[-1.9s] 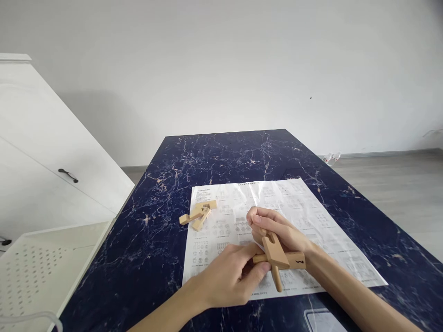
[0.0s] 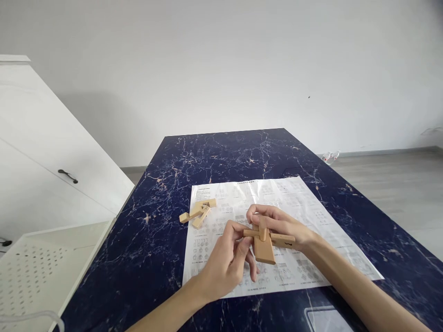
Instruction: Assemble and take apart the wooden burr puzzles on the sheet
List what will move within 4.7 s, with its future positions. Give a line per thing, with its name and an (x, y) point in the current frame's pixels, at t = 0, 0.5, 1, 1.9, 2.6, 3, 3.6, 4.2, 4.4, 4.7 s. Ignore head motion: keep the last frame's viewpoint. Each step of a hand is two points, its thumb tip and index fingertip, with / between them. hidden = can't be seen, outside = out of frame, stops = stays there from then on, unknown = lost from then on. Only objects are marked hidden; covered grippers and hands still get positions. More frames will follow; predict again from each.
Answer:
flat-slat wooden cross puzzle: (264, 241) (263, 238) (270, 241) (255, 192) (297, 180) (300, 182) stops
left hand: (251, 238)/(251, 243) (250, 234)/(248, 241) (252, 233)/(248, 241) (237, 215)/(237, 213) (243, 223)/(245, 223) (245, 225)/(249, 226) (247, 233)/(251, 236) (220, 210)/(210, 196) (218, 208)/(206, 199) (217, 207)/(205, 206)
right hand: (251, 219)/(253, 225) (253, 218)/(256, 229) (253, 215)/(262, 233) (265, 189)/(264, 194) (300, 180)/(306, 188) (303, 185)/(309, 187) (269, 188)/(270, 187) (251, 205)/(251, 210) stops

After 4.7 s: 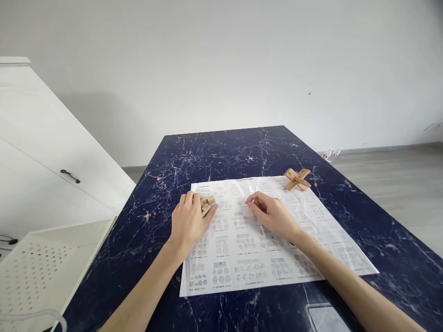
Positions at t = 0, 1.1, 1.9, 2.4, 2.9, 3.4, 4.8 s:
notched pale wooden bar: hidden hidden (211, 222) (213, 221) (214, 217) (222, 216) (222, 215)
notched pale wooden bar with marked end: hidden (238, 244) (235, 243) (235, 243) (235, 243) (235, 243) (233, 251)
notched pale wooden key bar: (208, 201) (244, 231) (238, 233) stops
left hand: (215, 205)/(204, 203) (257, 247)/(244, 225) (198, 195)/(217, 199) (211, 198)/(216, 200) (196, 195)/(215, 196) (206, 198)/(217, 199) (233, 227)/(226, 205)
right hand: (248, 203)/(249, 208) (248, 203)/(248, 208) (245, 215)/(242, 218) (243, 219)/(242, 223) (242, 220)/(242, 224) (242, 220)/(241, 225) (240, 257)/(237, 248)

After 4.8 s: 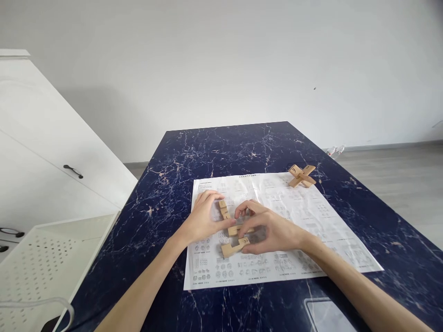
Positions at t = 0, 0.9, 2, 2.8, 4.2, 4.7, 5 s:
notched pale wooden bar: (224, 210) (228, 200) (238, 212) (239, 216) stops
notched pale wooden bar with marked end: (235, 246) (237, 210) (237, 207) (237, 211) stops
left hand: (236, 223)/(229, 200) (237, 214)/(230, 188) (245, 217)/(241, 196) (241, 212)/(244, 202) (236, 207)/(244, 209) stops
right hand: (243, 252)/(240, 243) (244, 211)/(241, 204) (246, 209)/(242, 203) (246, 208)/(237, 213) (246, 207)/(248, 213) stops

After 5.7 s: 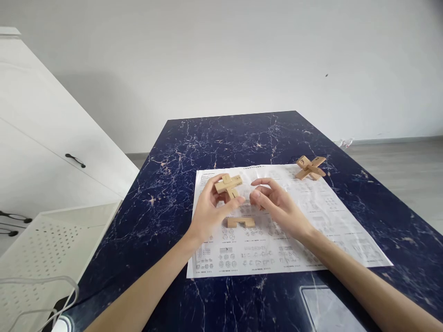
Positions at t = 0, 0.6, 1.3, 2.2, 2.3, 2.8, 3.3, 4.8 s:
notched pale wooden bar: (230, 187) (220, 181) (226, 184) (244, 199) (243, 198) (244, 201) (246, 206) (239, 198)
notched pale wooden bar with marked end: (228, 184) (219, 179) (224, 180) (242, 192) (241, 192) (242, 195) (244, 199) (239, 202)
notched pale wooden key bar: (241, 222) (244, 205) (254, 189) (259, 202) (258, 201) (255, 203) (254, 204) (246, 205)
left hand: (244, 199)/(231, 177) (234, 189)/(223, 173) (241, 195)/(227, 172) (256, 214)/(244, 181) (255, 214)/(243, 181) (257, 217)/(245, 186) (257, 222)/(248, 190) (244, 210)/(236, 193)
right hand: (253, 191)/(250, 189) (244, 206)/(242, 205) (257, 188)/(247, 193) (261, 195)/(268, 214) (261, 197)/(267, 215) (254, 202)/(254, 212) (253, 204)/(248, 211) (237, 208)/(243, 213)

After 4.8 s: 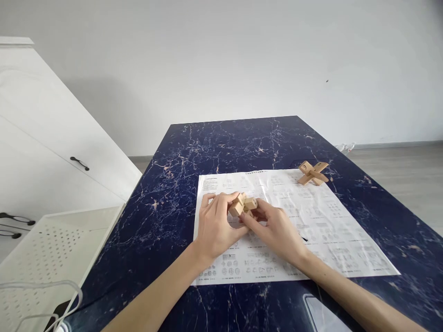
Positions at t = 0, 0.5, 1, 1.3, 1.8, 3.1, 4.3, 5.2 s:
notched pale wooden key bar: (251, 210) (251, 211) (250, 209) (248, 207) (251, 208) (242, 207) (253, 219) (257, 200)
left hand: (248, 216)/(240, 198) (249, 216)/(241, 202) (246, 215)/(239, 205) (248, 220)/(239, 201) (250, 221)/(249, 199) (258, 213)/(247, 219) (262, 216)/(249, 227) (261, 213)/(247, 230)
right hand: (240, 213)/(246, 218) (243, 215)/(250, 220) (242, 213)/(248, 217) (244, 208)/(250, 219) (248, 204)/(262, 220) (256, 199)/(258, 218) (253, 201)/(261, 220) (257, 201)/(256, 220)

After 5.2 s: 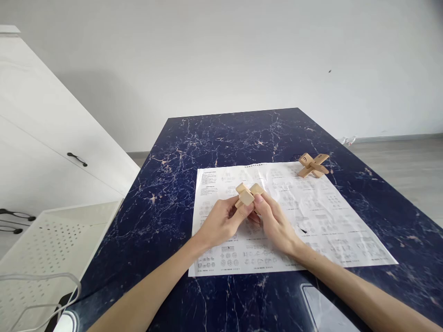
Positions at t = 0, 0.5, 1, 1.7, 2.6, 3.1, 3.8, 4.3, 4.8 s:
notched pale wooden bar: (243, 192) (244, 193) (243, 193) (254, 206) (266, 209) (267, 223) (255, 206) (254, 202) (258, 201)
notched pale wooden bar with marked end: (246, 198) (248, 200) (248, 199) (260, 210) (261, 203) (258, 215) (249, 203) (247, 200) (249, 206)
notched pale wooden key bar: (255, 192) (255, 192) (255, 190) (249, 214) (280, 209) (282, 225) (269, 206) (265, 202) (268, 208)
left hand: (259, 205)/(245, 222) (259, 207)/(245, 227) (258, 207)/(243, 225) (266, 216)/(246, 231) (270, 229)/(250, 198) (277, 257)/(261, 216) (271, 235)/(250, 203) (265, 226)/(248, 199) (261, 223)/(260, 192)
right hand: (254, 193)/(253, 212) (255, 191)/(257, 210) (256, 189)/(255, 198) (261, 192)/(261, 205) (271, 188)/(262, 204) (271, 197)/(263, 202) (277, 185)/(250, 188) (275, 201)/(250, 185) (261, 188)/(253, 189)

